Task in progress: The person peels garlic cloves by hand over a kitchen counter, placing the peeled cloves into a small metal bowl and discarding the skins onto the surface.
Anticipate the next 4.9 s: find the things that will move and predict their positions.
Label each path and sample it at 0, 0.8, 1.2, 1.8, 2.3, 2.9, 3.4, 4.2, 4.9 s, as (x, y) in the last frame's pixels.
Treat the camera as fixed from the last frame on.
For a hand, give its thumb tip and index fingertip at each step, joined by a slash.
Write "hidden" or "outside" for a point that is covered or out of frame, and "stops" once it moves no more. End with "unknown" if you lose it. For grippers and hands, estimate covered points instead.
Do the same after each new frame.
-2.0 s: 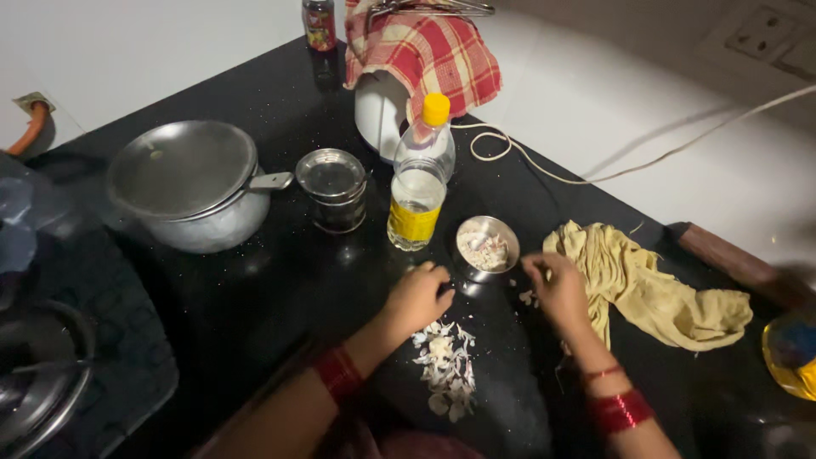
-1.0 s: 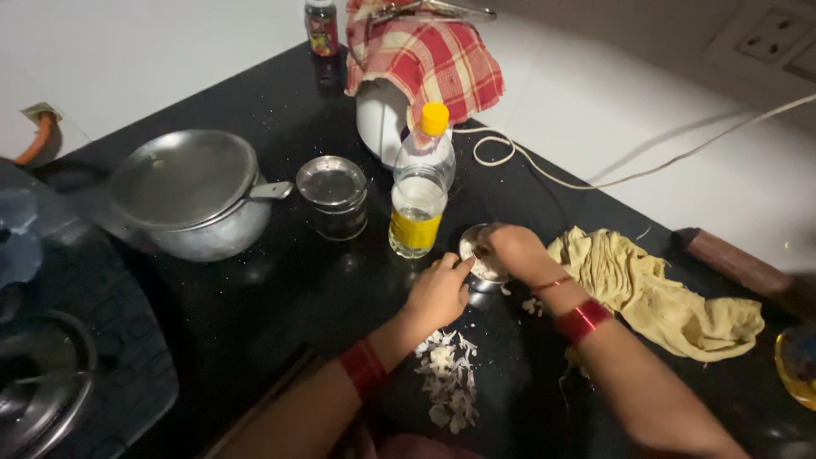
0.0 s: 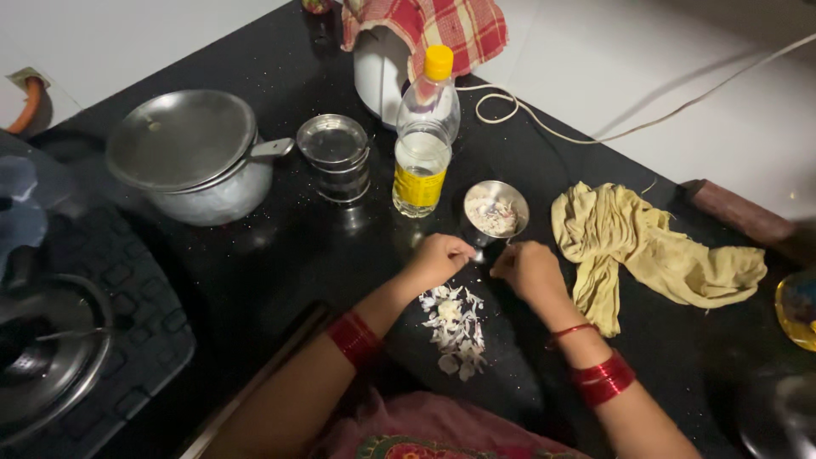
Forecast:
small garlic clove: (497, 224) (473, 256) (478, 259) (482, 252) (482, 255) (484, 244) (482, 249) (483, 244) (482, 241)
left hand: (466, 259)/(473, 255) (475, 257)/(472, 252) (476, 259)/(477, 255) (477, 248)/(480, 250) (480, 254)/(478, 250) (473, 247)/(471, 250) (479, 248)/(476, 245) (478, 244)/(479, 247) (478, 239)/(481, 244)
right hand: (495, 276)/(501, 269) (474, 257)/(477, 259) (482, 259)/(485, 262) (485, 255)/(485, 255) (482, 259)/(482, 259) (493, 245)/(486, 241) (486, 255)/(486, 243) (492, 242)/(488, 235) (488, 244)/(483, 240)

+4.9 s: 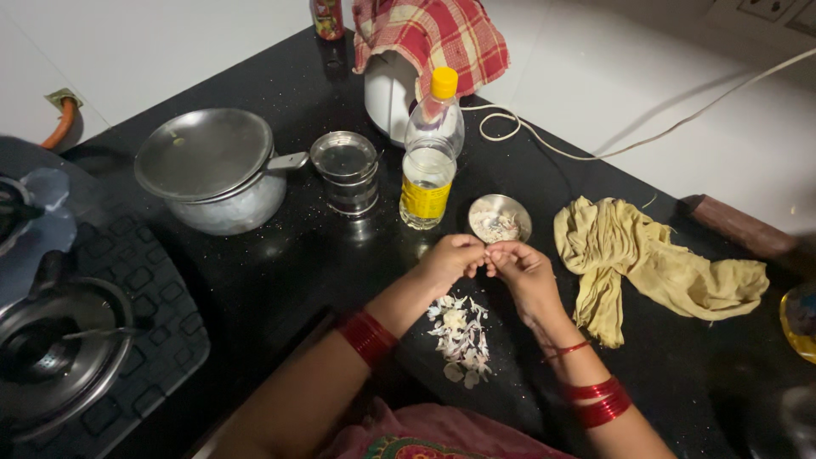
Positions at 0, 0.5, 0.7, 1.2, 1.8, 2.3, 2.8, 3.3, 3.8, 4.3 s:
left hand: (484, 251)/(486, 256) (478, 253)/(478, 255) (490, 250)/(491, 246) (496, 252)/(496, 250) (490, 252)/(490, 250) (485, 251)/(485, 254) (485, 254)/(487, 257) (489, 256)/(487, 259) (491, 266)/(490, 269) (491, 253)/(488, 254)
right hand: (493, 254)/(488, 251) (500, 252)/(496, 243) (498, 254)/(496, 246) (498, 255)/(500, 249) (496, 257)/(496, 250) (497, 256)/(495, 250) (497, 257)/(498, 254) (498, 256)/(493, 254) (512, 249)/(500, 253) (502, 252)/(495, 247)

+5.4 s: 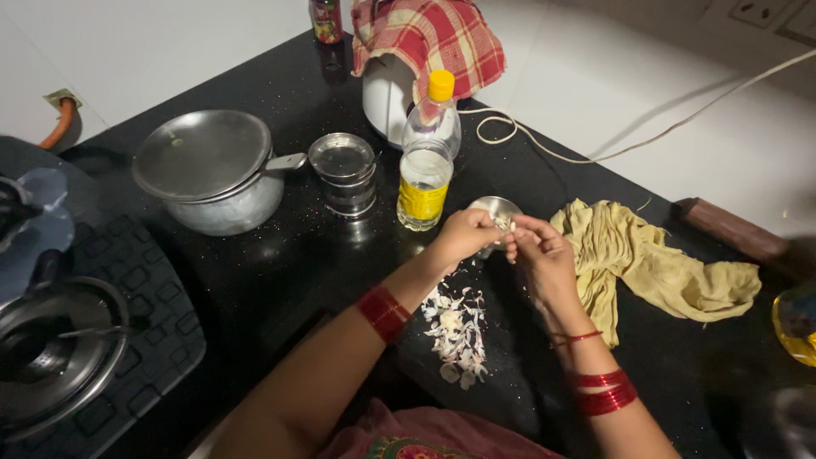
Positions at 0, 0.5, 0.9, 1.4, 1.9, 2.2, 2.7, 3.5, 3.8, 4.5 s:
small garlic clove: (506, 226) (502, 238) (499, 243) (532, 262) hidden hidden hidden hidden hidden hidden
small garlic clove: hidden hidden hidden hidden hidden hidden hidden (502, 264) (496, 273) (485, 266)
left hand: (501, 233)/(494, 236) (495, 238)/(496, 243) (497, 242)/(495, 247) (458, 257)/(451, 259) (458, 250)/(449, 252) (464, 241)/(466, 223) (478, 235)/(475, 231) (461, 252)/(461, 250) (461, 263)/(466, 262) (477, 265)/(481, 267)
right hand: (517, 233)/(512, 220) (507, 244)/(499, 233) (505, 248)/(496, 238) (530, 262)/(536, 257) (511, 221)/(507, 206) (489, 224)/(495, 219) (488, 223)/(493, 215) (505, 275)/(501, 279) (501, 285)/(498, 289) (490, 266)/(487, 261)

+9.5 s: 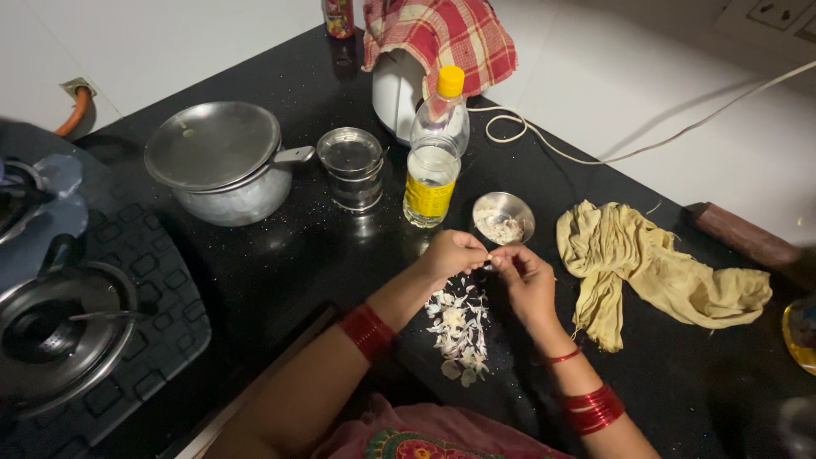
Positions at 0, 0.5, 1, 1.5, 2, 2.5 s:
small garlic clove: (491, 259) (499, 254) (492, 258) (495, 256) (528, 268) hidden
left hand: (486, 255)/(486, 257) (477, 259)/(476, 262) (487, 258)/(486, 257) (492, 259)/(490, 257) (460, 261)/(455, 255) (457, 259)/(446, 253)
right hand: (496, 259)/(494, 256) (506, 254)/(503, 246) (498, 259)/(492, 251) (504, 252)/(490, 253) (525, 266)/(524, 259) (567, 262)/(571, 253)

